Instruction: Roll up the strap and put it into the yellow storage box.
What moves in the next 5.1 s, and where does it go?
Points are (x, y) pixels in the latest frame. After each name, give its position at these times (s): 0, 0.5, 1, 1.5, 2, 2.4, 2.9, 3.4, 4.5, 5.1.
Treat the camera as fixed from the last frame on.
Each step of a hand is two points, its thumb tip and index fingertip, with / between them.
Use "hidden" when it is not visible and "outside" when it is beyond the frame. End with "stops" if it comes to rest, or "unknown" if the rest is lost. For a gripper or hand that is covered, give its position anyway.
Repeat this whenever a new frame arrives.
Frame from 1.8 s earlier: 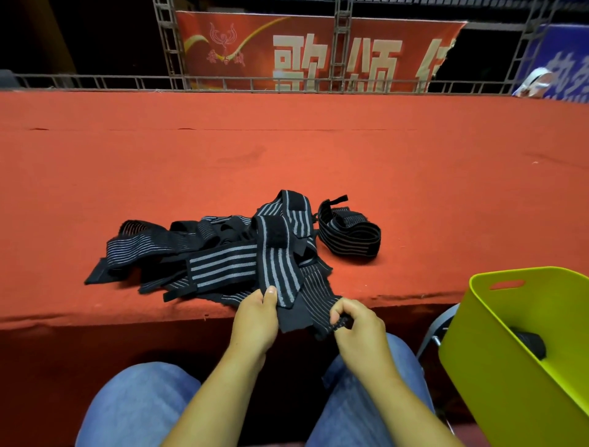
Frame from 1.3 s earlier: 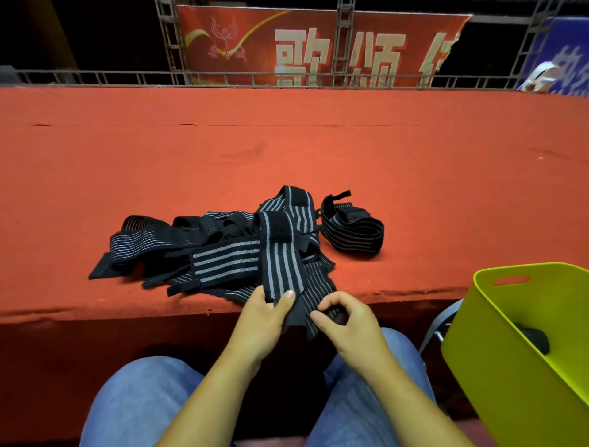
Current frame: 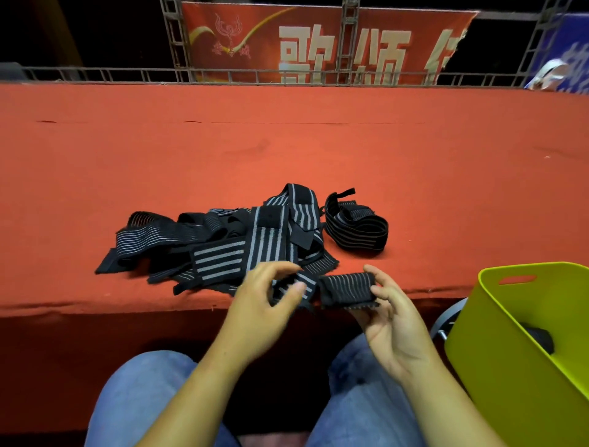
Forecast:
black strap with thin pinstripes: (348, 289) (324, 290) (300, 313) (279, 330) (271, 352) (279, 369) (284, 364) (296, 353) (276, 374) (311, 352)
black pinstriped strap with end tab: (152, 238) (152, 238) (152, 238) (152, 238) (152, 238) (152, 238) (171, 198) (252, 299) (273, 336) (222, 323)
left hand: (300, 285)/(298, 270) (306, 291)/(317, 295) (280, 312)/(290, 316) (252, 304)/(261, 309) (215, 287)/(218, 288) (162, 249)/(145, 237) (166, 213)/(170, 199) (243, 286)/(239, 261) (267, 319)/(270, 304) (205, 289)/(209, 269)
right hand: (365, 292)/(360, 266) (320, 303)/(329, 265) (296, 329)/(291, 291) (300, 340)/(286, 307) (283, 319)/(284, 305) (275, 323)/(272, 313) (274, 326)/(273, 318) (305, 278)/(284, 314) (267, 354)/(256, 354) (320, 312)/(315, 309)

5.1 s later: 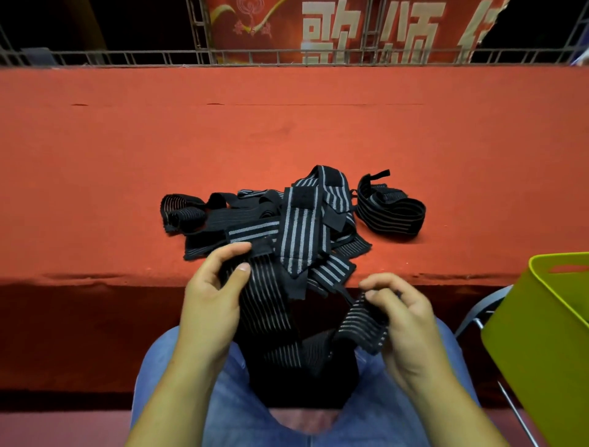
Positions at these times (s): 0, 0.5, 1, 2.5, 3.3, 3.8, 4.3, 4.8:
black strap with thin pinstripes: (354, 332) (354, 258) (323, 323) (309, 304) (312, 313) (315, 312) (321, 316) (314, 311)
left hand: (246, 266)/(251, 246) (325, 347)/(320, 288) (280, 298)/(289, 281) (300, 287)/(312, 277) (301, 300)/(303, 267) (297, 300)/(310, 277) (306, 297)/(313, 275) (298, 295)/(310, 283)
right hand: (362, 293)/(360, 289) (392, 235)/(407, 226) (353, 279)/(347, 283) (323, 324)/(302, 292) (327, 285)/(316, 298) (331, 282)/(322, 298) (329, 283)/(323, 299) (327, 296)/(322, 290)

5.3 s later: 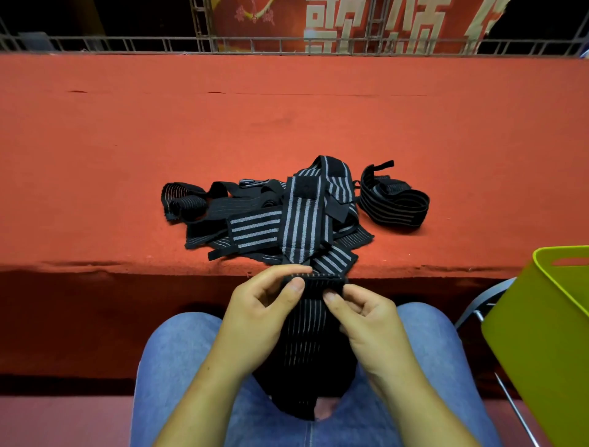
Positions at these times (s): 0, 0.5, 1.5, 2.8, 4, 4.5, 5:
black strap with thin pinstripes: (313, 302) (324, 293) (319, 294) (316, 303) (321, 300) (325, 299) (320, 298)
left hand: (300, 279)/(310, 271) (305, 296)/(312, 280) (295, 305)/(308, 277) (293, 306)/(315, 285) (301, 305)/(316, 282) (315, 303)/(312, 272) (307, 305)/(312, 278)
right hand: (326, 296)/(317, 291) (336, 302)/(325, 270) (328, 295)/(324, 276) (332, 283)/(311, 285) (326, 284)/(310, 283) (327, 299)/(325, 282) (327, 285)/(310, 282)

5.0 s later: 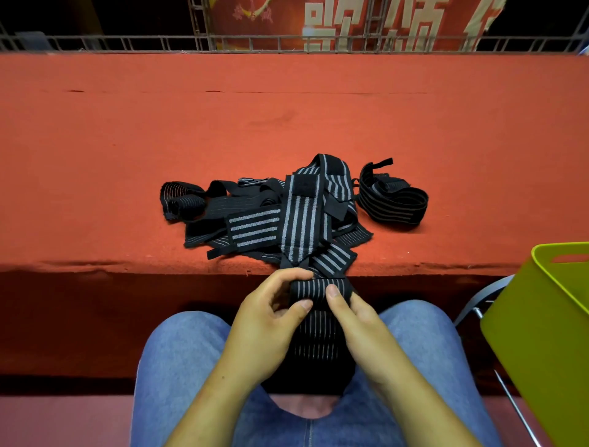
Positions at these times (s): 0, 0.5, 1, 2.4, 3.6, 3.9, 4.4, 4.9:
left hand: (306, 304)/(311, 277) (311, 318)/(320, 286) (311, 300)/(310, 277) (318, 294)/(307, 266) (327, 309)/(313, 265) (307, 292)/(319, 288) (305, 307)/(312, 272) (318, 314)/(318, 276)
right hand: (326, 284)/(309, 280) (324, 298)/(320, 287) (321, 307)/(319, 270) (323, 295)/(321, 273) (322, 298)/(316, 288) (330, 302)/(323, 284) (326, 292)/(323, 274) (330, 292)/(320, 284)

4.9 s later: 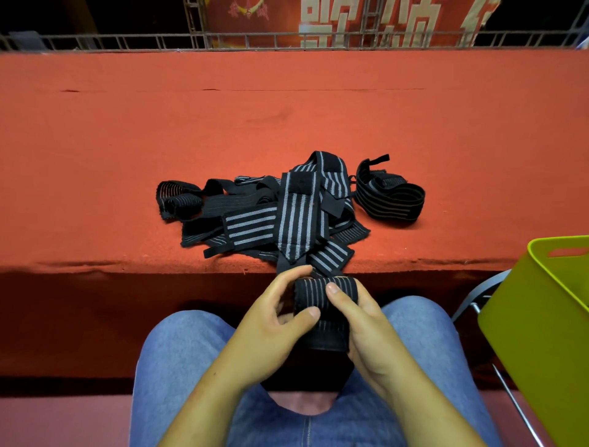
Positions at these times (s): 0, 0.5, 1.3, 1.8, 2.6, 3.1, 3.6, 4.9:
black strap with thin pinstripes: (324, 299) (317, 303) (317, 304) (325, 298) (463, 278) outside (568, 327) outside
left hand: (315, 311)/(314, 273) (304, 297)/(310, 280) (308, 298)/(312, 286) (319, 303)/(317, 278) (424, 288)/(424, 261) (492, 285)/(487, 263) (476, 305)/(490, 300) (372, 281)/(384, 274)
right hand: (326, 289)/(316, 281) (321, 302)/(315, 282) (318, 300)/(318, 278) (325, 304)/(324, 282) (427, 292)/(426, 286) outside (556, 343)/(531, 321) (508, 205)/(519, 217)

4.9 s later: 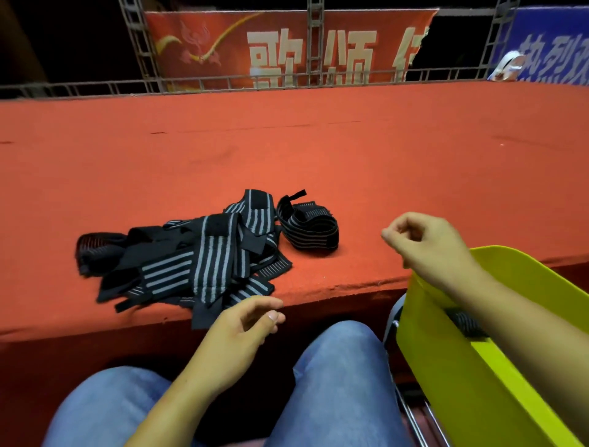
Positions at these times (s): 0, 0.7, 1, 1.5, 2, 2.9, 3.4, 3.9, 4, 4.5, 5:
wide-striped strap with pointed end: (214, 258) (214, 258) (217, 254) (231, 251) (261, 257) (292, 277) (301, 277) (321, 311) (323, 301) (321, 261) (345, 269)
wide-striped strap with thumb loop: (168, 274) (168, 274) (172, 275) (195, 300) (258, 311) (297, 363) (316, 358) (320, 374) (320, 372) (313, 368) (320, 349)
left hand: (272, 316)/(282, 308) (158, 299)/(146, 280) (152, 288)/(137, 280) (198, 317)/(201, 282) (247, 347)/(255, 336) (262, 298)/(251, 248) (281, 292)/(273, 256) (280, 337)/(302, 280) (278, 332)/(290, 266) (294, 287)/(302, 269) (272, 317)/(260, 306)
right hand: (381, 232)/(389, 242) (211, 299)/(218, 286) (212, 313)/(210, 292) (213, 282)/(232, 265) (270, 300)/(259, 272) (306, 322)/(298, 319) (313, 305)/(307, 274) (283, 319)/(297, 331) (314, 291)/(299, 299) (293, 296)/(290, 293) (329, 277)/(307, 287)

